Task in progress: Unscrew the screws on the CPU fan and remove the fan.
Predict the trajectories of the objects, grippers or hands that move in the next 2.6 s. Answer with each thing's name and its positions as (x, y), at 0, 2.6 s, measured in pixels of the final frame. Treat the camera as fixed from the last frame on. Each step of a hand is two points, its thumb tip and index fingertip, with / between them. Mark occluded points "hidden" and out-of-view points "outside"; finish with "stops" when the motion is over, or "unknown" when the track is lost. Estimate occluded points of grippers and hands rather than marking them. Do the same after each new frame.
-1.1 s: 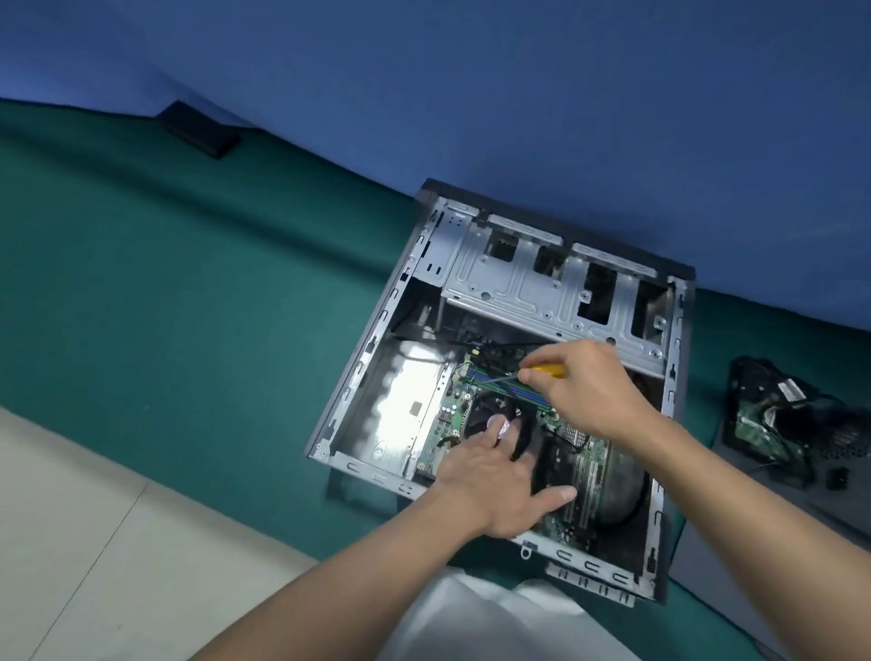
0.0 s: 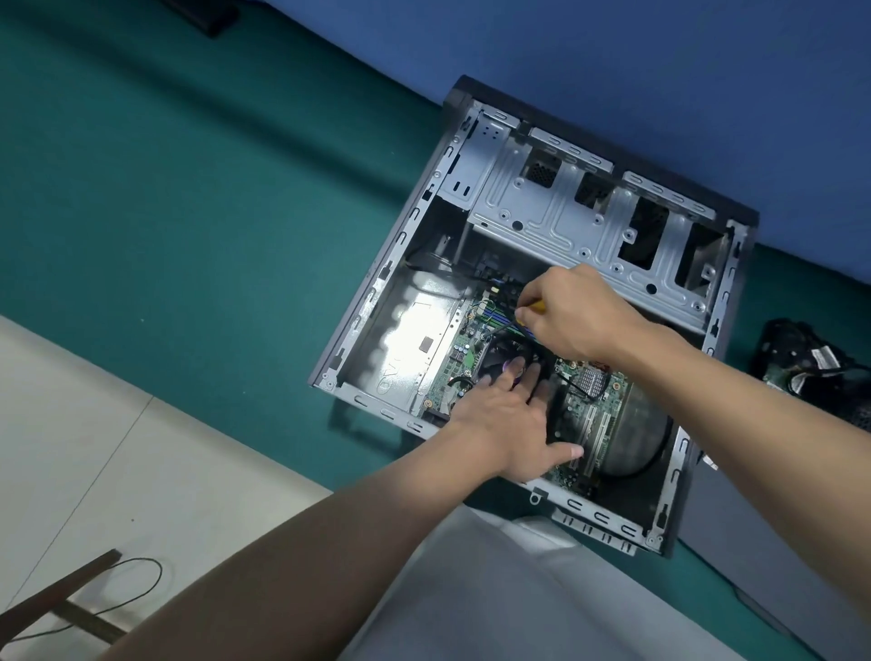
yellow-handled screwdriver: (533, 309) (521, 325)
left hand: (578, 440)/(549, 372) (529, 399)/(582, 396)

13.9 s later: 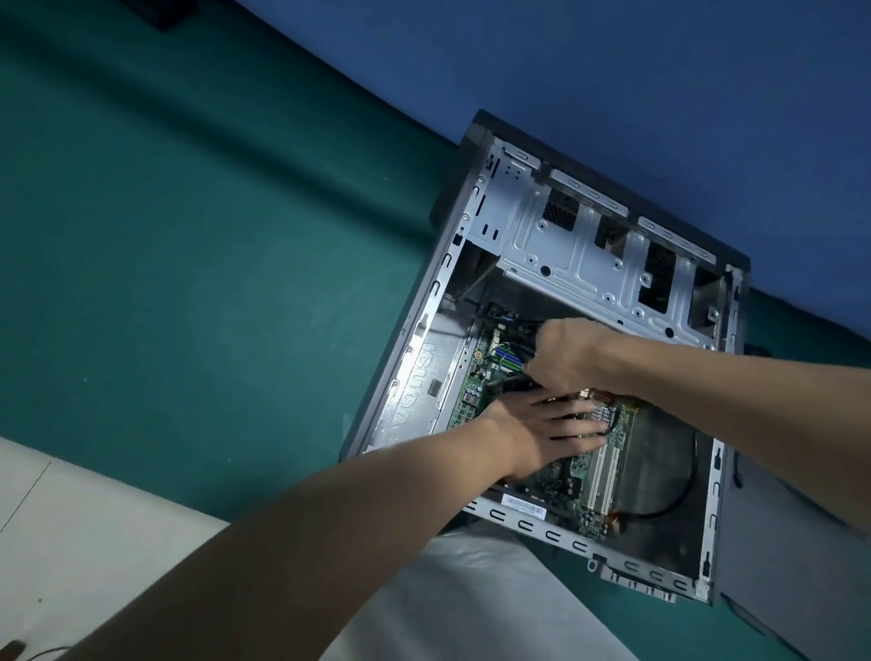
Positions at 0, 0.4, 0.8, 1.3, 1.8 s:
right hand: (530, 366)/(532, 366) (521, 345)/(552, 363) unknown

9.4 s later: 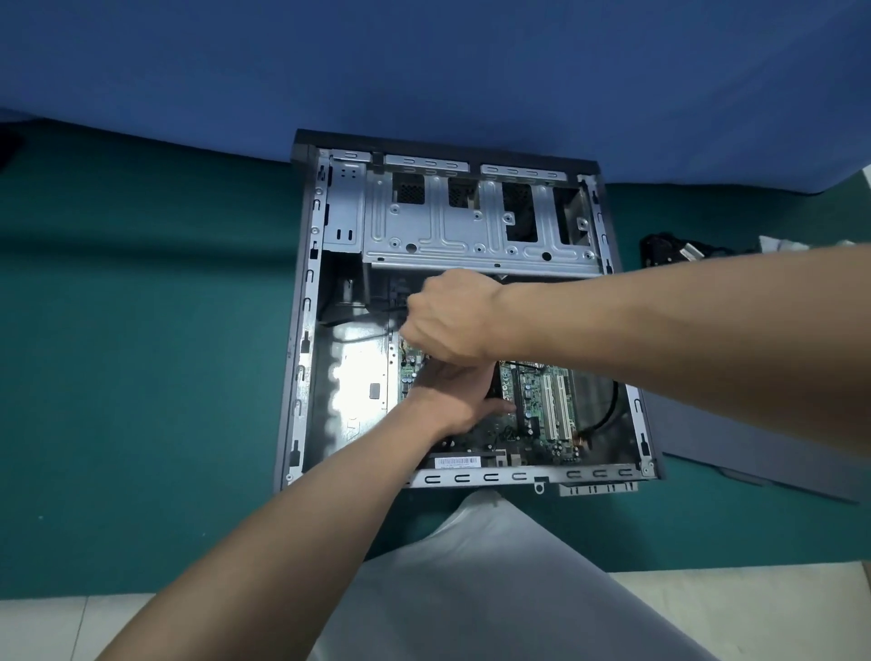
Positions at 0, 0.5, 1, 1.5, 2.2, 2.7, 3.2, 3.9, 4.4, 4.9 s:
yellow-handled screwdriver: hidden (510, 311) (480, 384) (471, 388) hidden hidden (433, 392) hidden hidden (461, 377)
left hand: (514, 403)/(489, 352) (431, 356)/(442, 339) (439, 359)/(437, 344) (438, 356)/(438, 342) (439, 355)/(439, 340) (427, 360)/(440, 343) (428, 358)/(442, 350) (426, 354)/(441, 338) (421, 352)/(441, 340) (438, 350)/(439, 336)

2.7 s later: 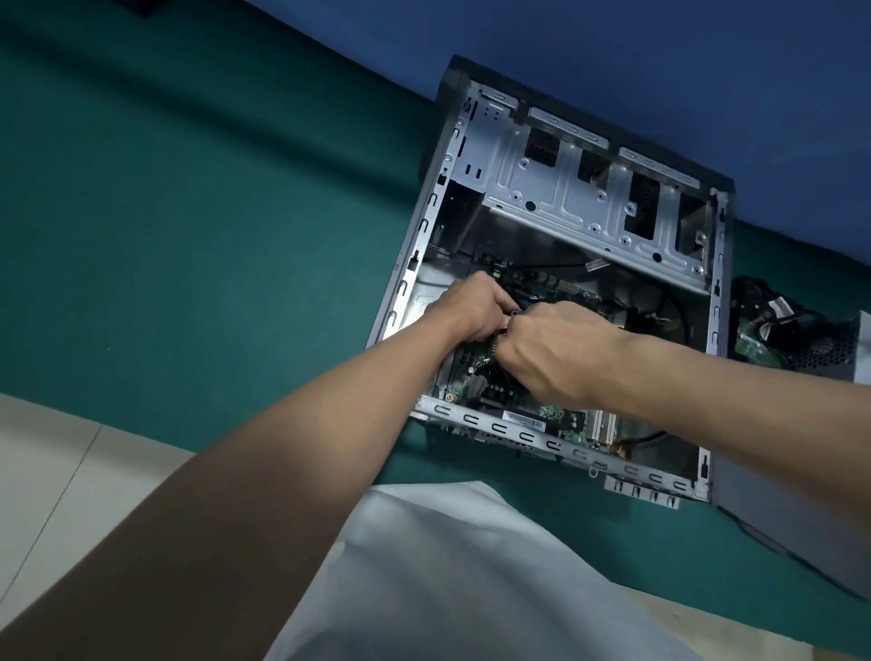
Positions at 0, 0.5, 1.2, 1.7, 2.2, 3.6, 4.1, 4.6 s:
yellow-handled screwdriver: hidden (512, 351) hidden hidden (542, 346) hidden hidden hidden
right hand: (513, 349)/(535, 365) (520, 338)/(531, 353) (515, 341)/(518, 362) (484, 351)/(504, 353) (541, 332)/(548, 329) (508, 358)/(526, 368) (522, 339)/(530, 345) (505, 356)/(528, 359)

